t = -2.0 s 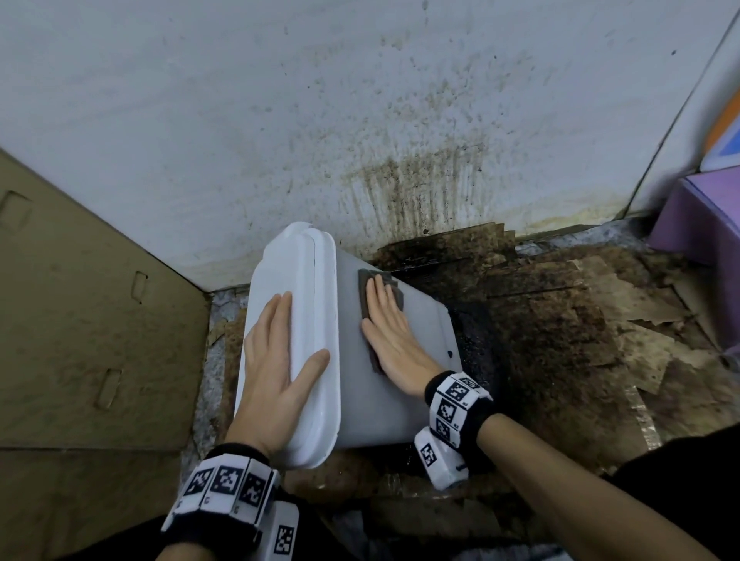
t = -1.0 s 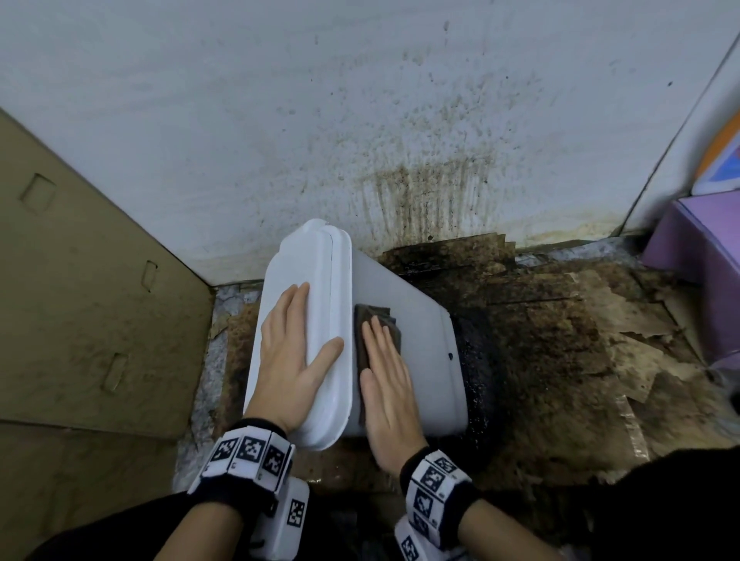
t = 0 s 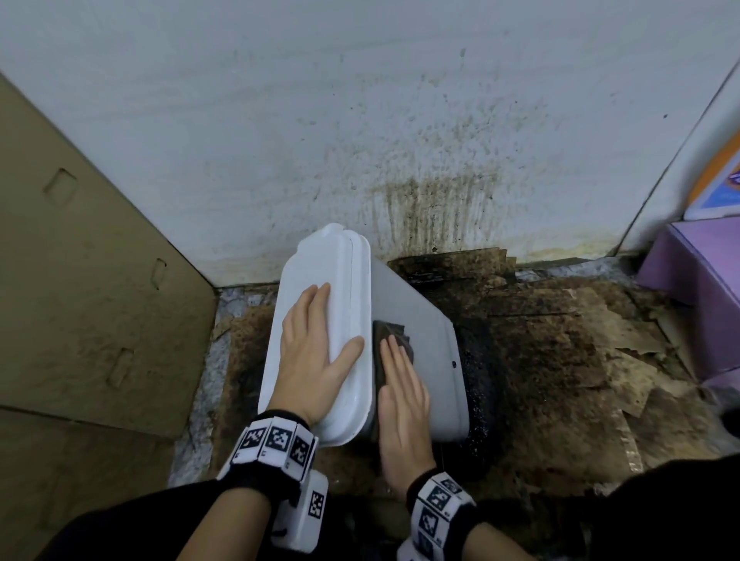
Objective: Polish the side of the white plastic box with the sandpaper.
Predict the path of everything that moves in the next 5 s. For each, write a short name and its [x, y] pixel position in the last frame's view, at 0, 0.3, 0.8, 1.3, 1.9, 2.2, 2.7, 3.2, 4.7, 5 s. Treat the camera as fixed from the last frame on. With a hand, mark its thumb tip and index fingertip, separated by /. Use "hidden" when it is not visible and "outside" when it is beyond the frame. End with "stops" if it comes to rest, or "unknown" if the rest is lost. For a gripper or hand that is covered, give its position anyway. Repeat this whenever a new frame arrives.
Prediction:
white plastic box with lid: [361, 340] [361, 341] [361, 342] [359, 340] [362, 341] [362, 342] [362, 342] [366, 342] [372, 343] [376, 341]
dark folded sandpaper: [390, 342] [432, 364] [392, 340] [433, 361] [384, 339] [443, 370] [432, 368] [410, 352] [399, 341] [418, 337]
left hand: [356, 337]/[325, 285] [356, 338]/[324, 285] [352, 337]/[323, 286] [352, 337]/[320, 287] [352, 338]/[322, 287] [352, 339]/[320, 288] [350, 340]/[320, 288] [353, 339]/[321, 288] [365, 338]/[332, 284] [375, 337]/[341, 282]
right hand: [389, 384]/[385, 344] [431, 387]/[432, 356] [384, 374]/[384, 334] [433, 388]/[437, 359] [382, 384]/[380, 341] [440, 392]/[445, 366] [421, 385]/[435, 361] [411, 389]/[413, 354] [386, 362]/[401, 331] [417, 354]/[409, 331]

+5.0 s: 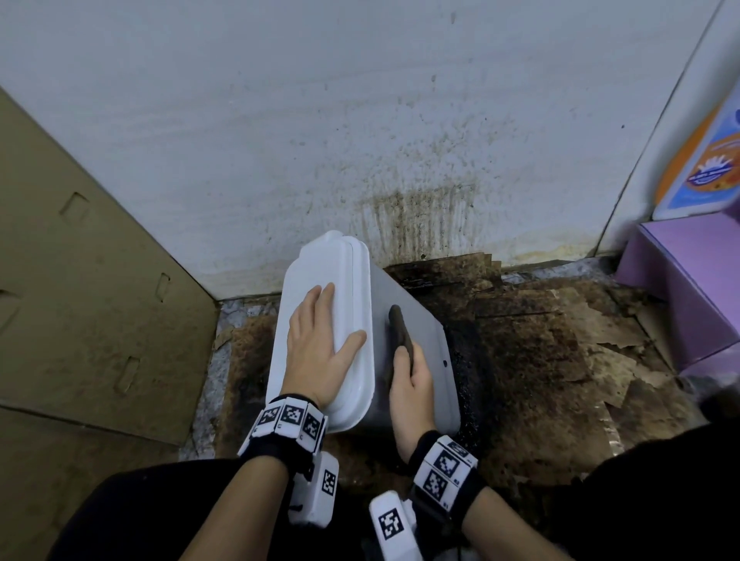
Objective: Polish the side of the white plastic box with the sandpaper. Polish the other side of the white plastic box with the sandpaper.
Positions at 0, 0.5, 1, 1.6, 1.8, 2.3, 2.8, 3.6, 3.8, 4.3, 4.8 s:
white plastic box with lid: [361, 335] [374, 328] [416, 334] [427, 338] [424, 332] [420, 333] [424, 336] [437, 340] [434, 341] [444, 347] [415, 354]
dark folded sandpaper: [400, 332] [421, 299] [477, 316] [479, 348] [477, 331] [489, 249] [509, 257] [579, 283] [536, 250] [579, 308] [532, 290]
left hand: [358, 331]/[329, 284] [392, 299]/[373, 266] [387, 322]/[363, 334] [403, 319]/[384, 306] [401, 314]/[382, 304] [382, 325]/[349, 339] [372, 337]/[342, 341] [343, 310]/[329, 324] [361, 323]/[333, 343] [370, 304]/[351, 295] [406, 282]/[390, 253]
right hand: [399, 347]/[392, 327] [413, 314]/[427, 281] [435, 320]/[475, 284] [437, 347]/[506, 325] [444, 330]/[503, 302] [464, 249]/[494, 226] [487, 257]/[512, 234] [578, 283]/[595, 269] [540, 254]/[532, 235] [576, 301]/[576, 285] [546, 292]/[533, 271]

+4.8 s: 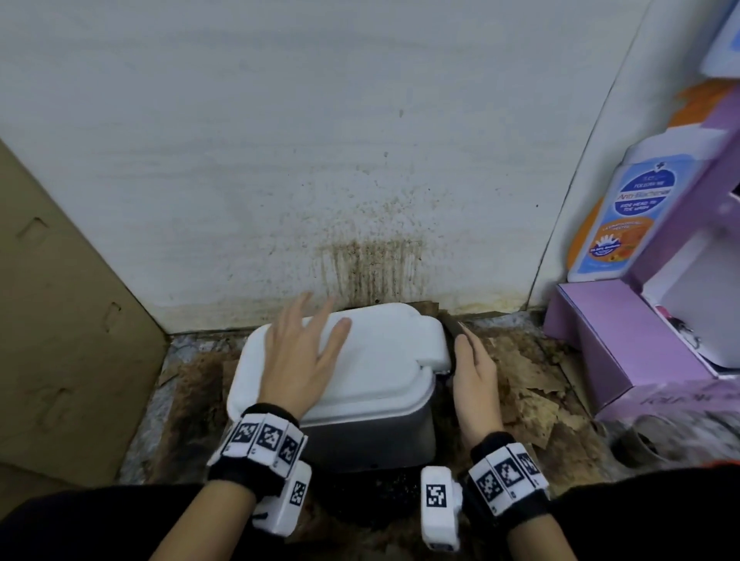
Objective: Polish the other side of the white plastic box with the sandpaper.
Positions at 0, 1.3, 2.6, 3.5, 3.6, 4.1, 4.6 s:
white plastic box with lid: [349, 385] [291, 379] [287, 382] stops
dark folded sandpaper: [451, 333] [317, 322] [374, 365] [314, 340] [315, 340] [366, 363] [316, 342]
left hand: [343, 320]/[334, 295] [294, 316]/[297, 292] [280, 315]/[288, 293] stops
right hand: [462, 335]/[452, 317] [311, 356]/[317, 320] [382, 380]/[383, 356] [320, 349]/[320, 322] [319, 353]/[322, 324] [376, 370]/[375, 353] [318, 358]/[326, 327]

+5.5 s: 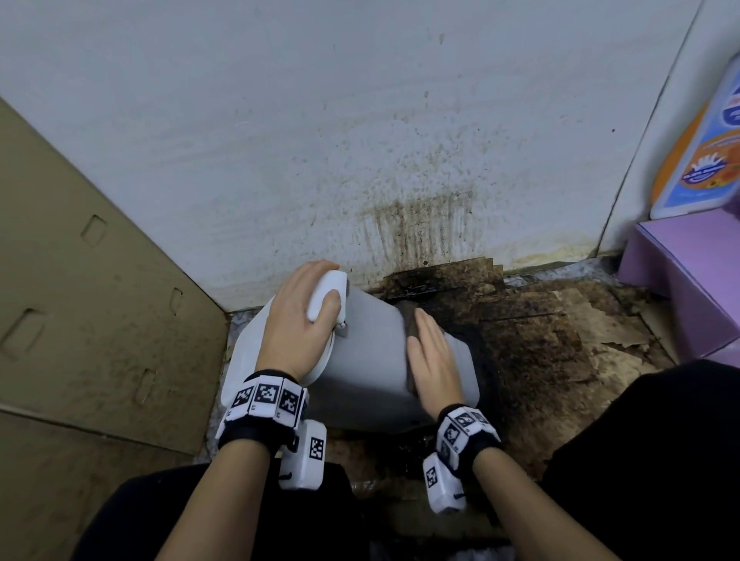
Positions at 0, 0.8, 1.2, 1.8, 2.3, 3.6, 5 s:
white plastic box with lid: [348, 359] [349, 358] [349, 358] [353, 358] [351, 358] [353, 349] [430, 359]
dark folded sandpaper: [409, 324] [359, 309] [444, 333] [370, 312] [445, 338] [419, 270] [558, 326]
left hand: [330, 292]/[335, 266] [333, 294]/[336, 267] [335, 293]/[339, 266] [345, 295]/[346, 267] [340, 291]/[344, 266] [369, 274]/[361, 248] [361, 321]/[338, 298]
right hand: [412, 339]/[415, 311] [367, 326]/[367, 292] [449, 344]/[450, 328] [382, 334]/[379, 301] [447, 347]/[451, 330] [424, 275]/[427, 249] [528, 319]/[567, 309]

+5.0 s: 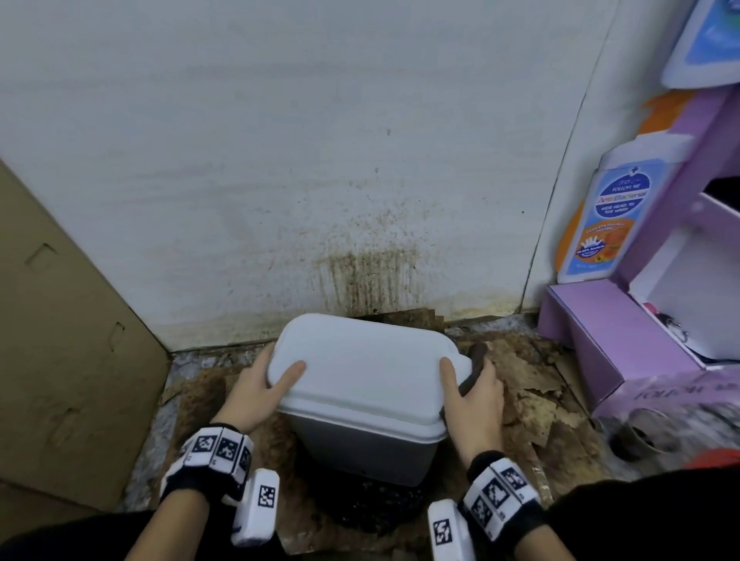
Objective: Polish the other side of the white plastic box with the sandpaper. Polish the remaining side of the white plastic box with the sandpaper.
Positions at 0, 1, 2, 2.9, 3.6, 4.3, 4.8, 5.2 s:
white plastic box with lid: [367, 393] [364, 399] [372, 394] [376, 389] [367, 394] [309, 398] stops
dark folded sandpaper: [473, 365] [447, 344] [450, 400] [442, 396] [441, 385] [382, 415] [318, 387] [374, 417]
left hand: [306, 356]/[287, 336] [337, 379]/[327, 397] [336, 364]/[327, 374] [352, 372]/[337, 377] [354, 372]/[327, 342] [316, 376]/[297, 345] [292, 383]/[280, 352] [291, 388]/[279, 353]
right hand: [448, 358]/[481, 352] [440, 344]/[438, 335] [435, 386]/[454, 379] [415, 383]/[442, 373] [433, 392]/[429, 380] [393, 398]/[386, 387] [321, 401]/[322, 371] [375, 425]/[380, 402]

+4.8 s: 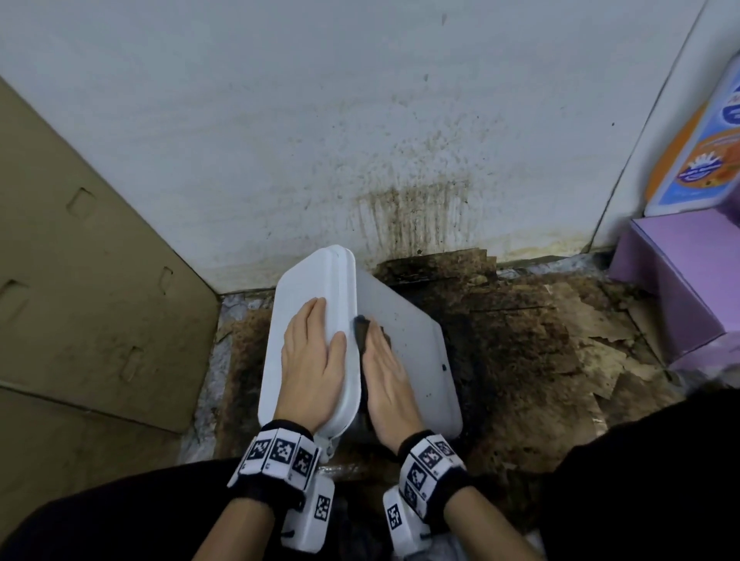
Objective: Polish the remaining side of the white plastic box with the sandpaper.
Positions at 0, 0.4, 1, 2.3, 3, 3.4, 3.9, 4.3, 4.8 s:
dark folded sandpaper: [363, 337] [422, 364] [365, 338] [398, 358] [366, 345] [386, 359] [400, 363] [375, 353] [417, 378]
right hand: [368, 352]/[367, 319] [423, 373]/[428, 350] [374, 352]/[371, 319] [407, 372]/[408, 343] [379, 362]/[376, 328] [388, 384]/[393, 346] [409, 364]/[409, 342] [390, 373]/[385, 337] [422, 383]/[423, 357]

